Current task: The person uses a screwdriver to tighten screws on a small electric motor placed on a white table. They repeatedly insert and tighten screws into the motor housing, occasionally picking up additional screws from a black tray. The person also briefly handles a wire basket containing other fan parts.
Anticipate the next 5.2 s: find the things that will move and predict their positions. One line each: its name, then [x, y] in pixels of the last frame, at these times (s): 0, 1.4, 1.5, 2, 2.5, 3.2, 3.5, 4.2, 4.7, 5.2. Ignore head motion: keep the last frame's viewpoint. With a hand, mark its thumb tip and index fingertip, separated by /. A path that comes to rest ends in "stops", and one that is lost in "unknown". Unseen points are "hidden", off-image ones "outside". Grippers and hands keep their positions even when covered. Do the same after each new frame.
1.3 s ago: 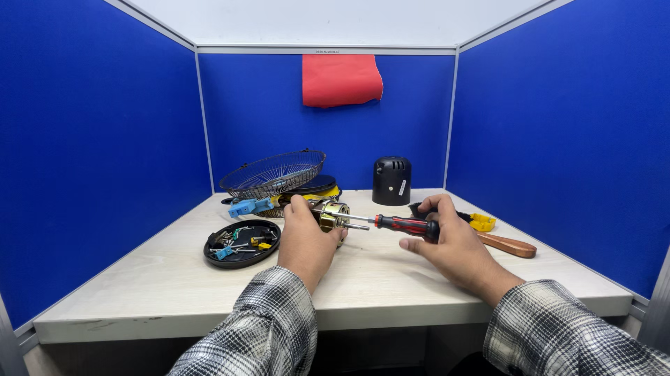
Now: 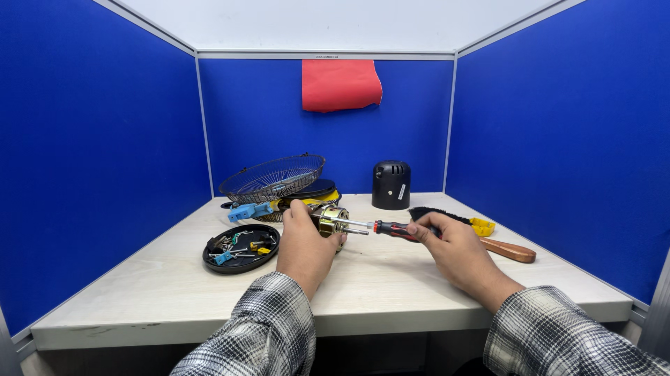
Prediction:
red and black screwdriver: [389, 228] [391, 224] [391, 223] [391, 224] [389, 229] [391, 231] [389, 236] [389, 231] [388, 242] [379, 230]
right hand: [407, 231]/[414, 237] [408, 226]/[419, 233] [399, 236]/[420, 215] [406, 235]/[421, 215] [399, 241]/[412, 225] [402, 235]/[408, 234] [398, 243]/[395, 230] [388, 241]/[386, 224] [384, 231]/[380, 252] [375, 235]/[376, 230]

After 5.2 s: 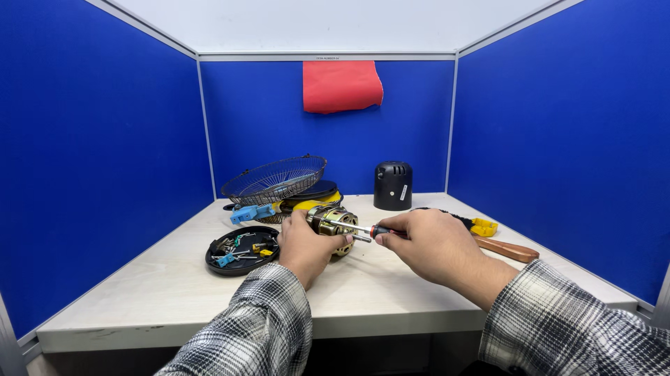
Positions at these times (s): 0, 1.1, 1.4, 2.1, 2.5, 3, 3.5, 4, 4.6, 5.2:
brass-colored electric motor: [333, 226] [336, 226] [337, 226] [331, 223] [335, 220] [348, 210] [339, 224] [340, 231] stops
red and black screwdriver: [381, 232] [387, 241] [387, 247] [388, 247] [412, 202] [394, 223] [386, 236] [382, 237] [381, 239] [377, 241]
left hand: [351, 241]/[305, 213] [351, 245]/[313, 222] [350, 247]/[312, 223] [345, 248]/[307, 221] [357, 242]/[317, 221] [366, 239]/[328, 199] [375, 229]/[321, 203] [276, 204]/[280, 202] [243, 235]/[253, 228] [343, 216]/[339, 190]
right hand: [378, 237]/[378, 232] [385, 242]/[395, 248] [378, 240]/[393, 265] [378, 234]/[377, 258] [409, 213]/[413, 225] [398, 239]/[401, 228] [384, 247]/[385, 235] [383, 248]/[383, 237] [383, 248]/[382, 239] [372, 221]/[375, 203]

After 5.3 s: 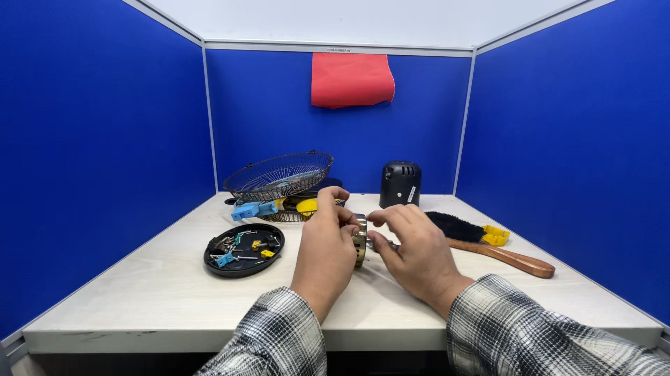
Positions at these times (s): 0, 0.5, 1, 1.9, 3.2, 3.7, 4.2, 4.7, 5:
long silver screw: hidden [367, 228] [370, 227] [399, 217] stops
small blue plastic clip: [225, 259] [225, 259] [225, 259] hidden [224, 259] [245, 228] [257, 249] stops
left hand: [350, 223]/[345, 195] [353, 221]/[327, 186] [333, 226]/[323, 214] [239, 252]/[246, 251] [222, 247]/[231, 233] [241, 225]/[247, 212] [207, 228]/[218, 217] [222, 233]/[226, 223] [226, 241]/[220, 240]
right hand: [370, 236]/[373, 221] [370, 234]/[376, 230] [375, 232]/[377, 228] [407, 222]/[409, 224] stops

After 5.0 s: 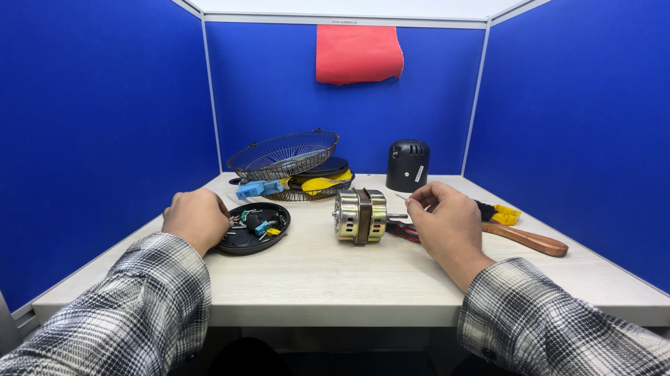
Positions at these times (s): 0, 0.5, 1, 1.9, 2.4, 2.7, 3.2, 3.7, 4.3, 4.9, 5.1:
long silver screw: [402, 197] [353, 211] [348, 215] [353, 220] [365, 213] [372, 210] [378, 208] [376, 209] [374, 212] stops
left hand: [230, 221]/[224, 220] [250, 179]/[253, 180] [348, 204]/[351, 203] [346, 218]/[351, 216] [255, 225]/[258, 220] [333, 214]/[331, 200] [373, 215]/[371, 210] [374, 218]/[364, 213] stops
right hand: [410, 202]/[412, 206] [357, 214]/[364, 210] [355, 217]/[358, 211] [355, 225]/[356, 219] [363, 221]/[364, 216] [371, 213]/[374, 209] [382, 207]/[382, 210] [384, 202]/[379, 214] [386, 205]/[378, 218] [380, 211]/[378, 218] [377, 210]/[380, 224]

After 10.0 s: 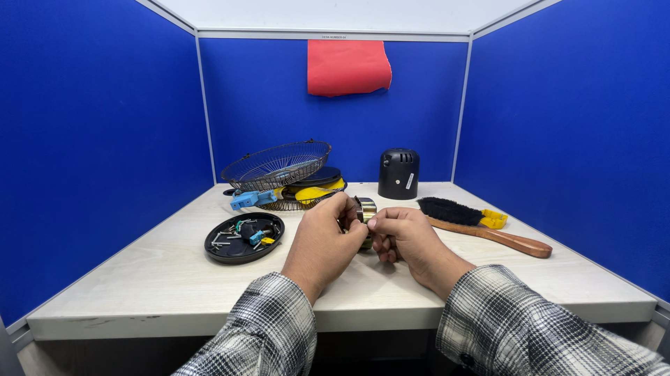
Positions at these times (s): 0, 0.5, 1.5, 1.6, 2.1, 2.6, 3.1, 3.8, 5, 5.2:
left hand: [361, 223]/[353, 223] [359, 219]/[353, 220] [356, 216]/[351, 219] stops
right hand: [370, 224]/[373, 232] [371, 223]/[370, 228] [372, 220]/[370, 227] [371, 218]/[371, 230] [371, 219]/[370, 228] [371, 217]/[371, 227] [371, 217]/[370, 223] [368, 217]/[372, 229] [368, 217]/[367, 224] [371, 217]/[370, 218]

